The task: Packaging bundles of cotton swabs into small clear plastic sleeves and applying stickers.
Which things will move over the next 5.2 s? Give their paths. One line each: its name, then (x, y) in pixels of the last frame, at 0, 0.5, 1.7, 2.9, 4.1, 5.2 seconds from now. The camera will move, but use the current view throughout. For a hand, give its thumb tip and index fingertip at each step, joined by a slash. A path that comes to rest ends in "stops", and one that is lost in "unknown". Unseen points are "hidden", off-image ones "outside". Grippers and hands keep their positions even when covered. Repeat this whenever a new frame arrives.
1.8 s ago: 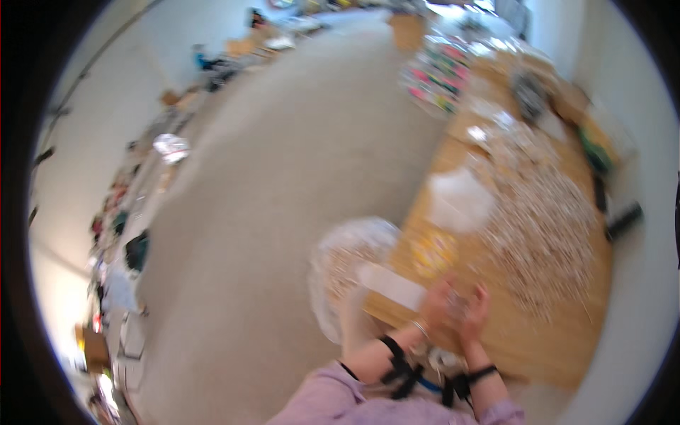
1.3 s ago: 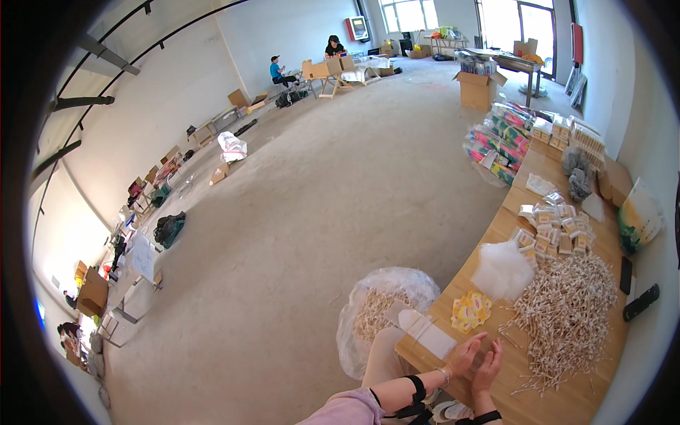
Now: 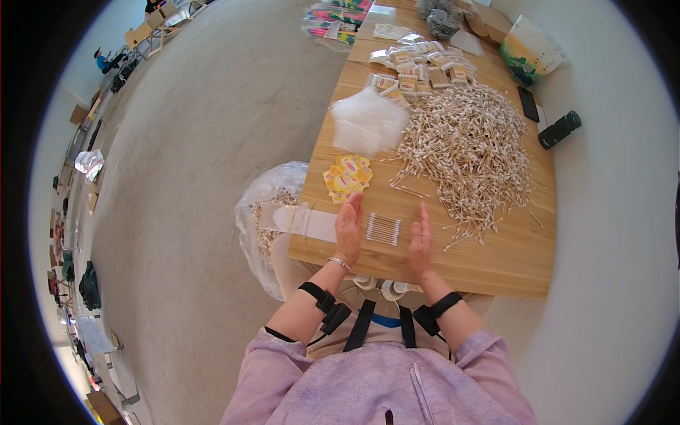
bundle of cotton swabs: (384, 228) (375, 227) (374, 226) (376, 223) (379, 224) (361, 232)
left hand: (347, 203)/(357, 192) (356, 206)/(366, 196) (382, 272)/(377, 238) (389, 265)/(377, 228) (383, 247)/(377, 220) (354, 220)/(353, 204)
right hand: (416, 226)/(424, 205) (388, 216)/(394, 196) (368, 254)/(389, 214) (370, 253)/(388, 213) (372, 249)/(389, 213) (350, 255)/(370, 221)

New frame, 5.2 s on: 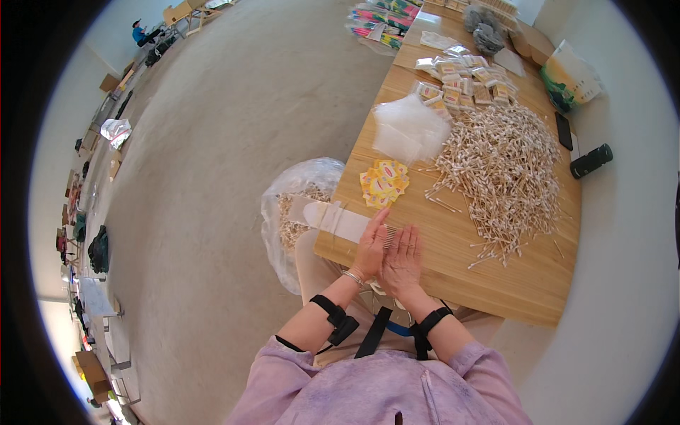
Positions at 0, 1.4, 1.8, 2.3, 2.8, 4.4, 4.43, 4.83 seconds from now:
bundle of cotton swabs: (391, 239) (344, 222) (336, 220) (317, 215) (316, 216) (328, 216) stops
left hand: (387, 226)/(387, 211) (320, 221)/(329, 195) (318, 228)/(330, 203) (314, 205)/(316, 202) (324, 205)/(326, 213) stops
right hand: (376, 260)/(401, 230) (337, 247)/(363, 215) (326, 246)/(350, 214) (308, 239)/(334, 206) (314, 239)/(329, 205) (339, 213)/(344, 220) stops

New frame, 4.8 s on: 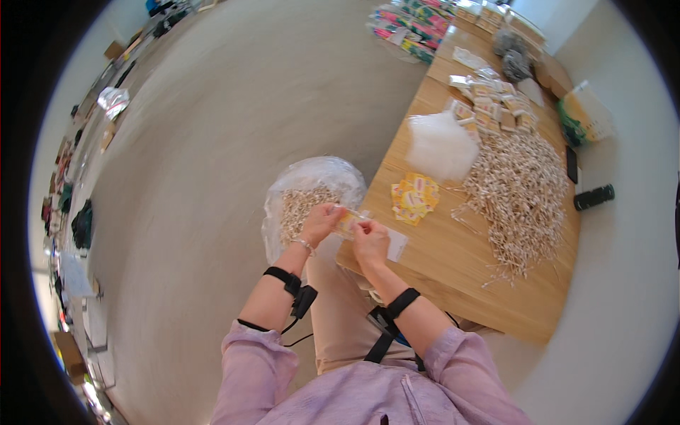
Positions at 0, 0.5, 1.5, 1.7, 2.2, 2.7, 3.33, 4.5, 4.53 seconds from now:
bundle of cotton swabs: hidden hidden (453, 241) (445, 249) (452, 252) (451, 252) (450, 248) (448, 265) (449, 266)
left hand: (345, 209)/(340, 220) (334, 210)/(331, 217) (443, 243)/(443, 239) (436, 251)/(437, 248) (440, 256)/(442, 251) (438, 253)/(439, 249) (436, 248)/(438, 243) (441, 260)/(444, 250) (441, 265)/(444, 254)
right hand: (355, 223)/(358, 228) (450, 225)/(455, 216) (490, 247)/(495, 234) (472, 233)/(475, 219) (465, 212)/(464, 196) (481, 248)/(482, 237) (467, 266)/(470, 260) (474, 247)/(476, 243) (472, 246)/(473, 243)

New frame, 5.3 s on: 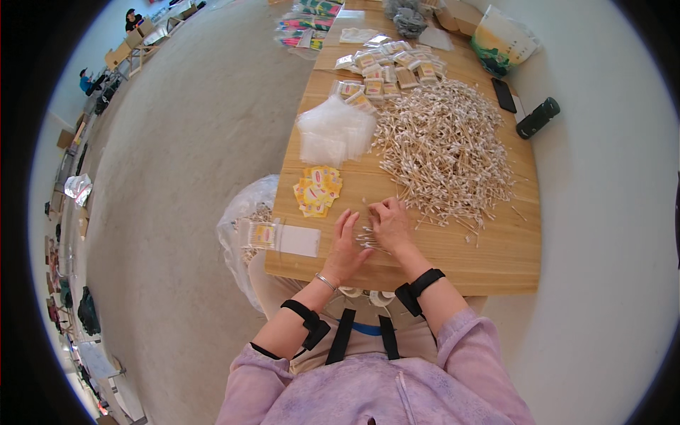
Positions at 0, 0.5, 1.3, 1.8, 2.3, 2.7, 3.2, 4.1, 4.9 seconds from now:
bundle of cotton swabs: (367, 237) (381, 239) (380, 238) (378, 233) (392, 239) (380, 235) (387, 238) (363, 232) (364, 232)
left hand: (371, 250)/(356, 214) (372, 227)/(365, 209) (368, 222)/(370, 212) (371, 224)/(371, 221) (377, 231)/(378, 230) (363, 228)/(362, 209) (372, 222)/(373, 204) (338, 216)/(350, 205) (339, 220)/(350, 211)
right hand: (377, 216)/(375, 209) (397, 224)/(394, 214) (388, 222)/(390, 218) (389, 222)/(390, 220) (401, 222)/(403, 219) (388, 225)/(389, 223) (393, 227)/(392, 225) (361, 255)/(380, 222) (357, 265)/(374, 226)

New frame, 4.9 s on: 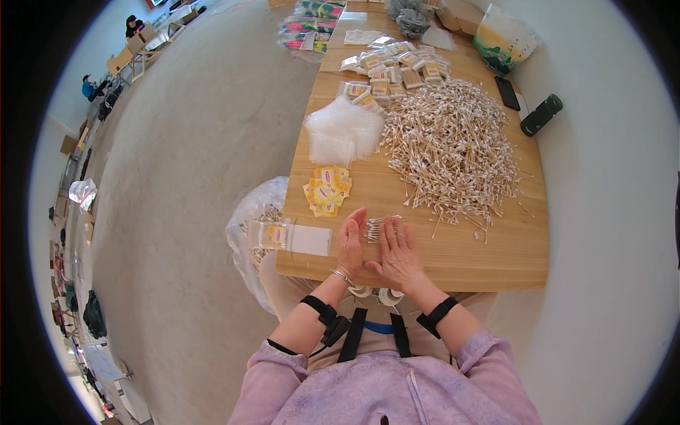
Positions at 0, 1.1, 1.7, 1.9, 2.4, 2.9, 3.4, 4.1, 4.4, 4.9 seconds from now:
bundle of cotton swabs: (375, 231) (376, 231) (384, 232) (379, 233) (381, 234) (385, 239) (380, 240) (370, 235) (385, 245) (382, 238)
left hand: (350, 219)/(361, 210) (351, 219)/(362, 211) (353, 216)/(362, 206) (362, 220)/(368, 209) (356, 217)/(366, 206) (387, 246)/(384, 220) (370, 231)/(360, 208) (355, 216)/(357, 204) (371, 223)/(373, 210) (369, 218)/(372, 206)
right hand: (368, 264)/(385, 225) (370, 262)/(379, 224) (401, 222)/(403, 206) (395, 221)/(394, 207) (403, 222)/(399, 210) (428, 225)/(438, 219) (400, 222)/(403, 221) (393, 224)/(393, 212) (397, 228)/(394, 216) (393, 223)/(390, 213)

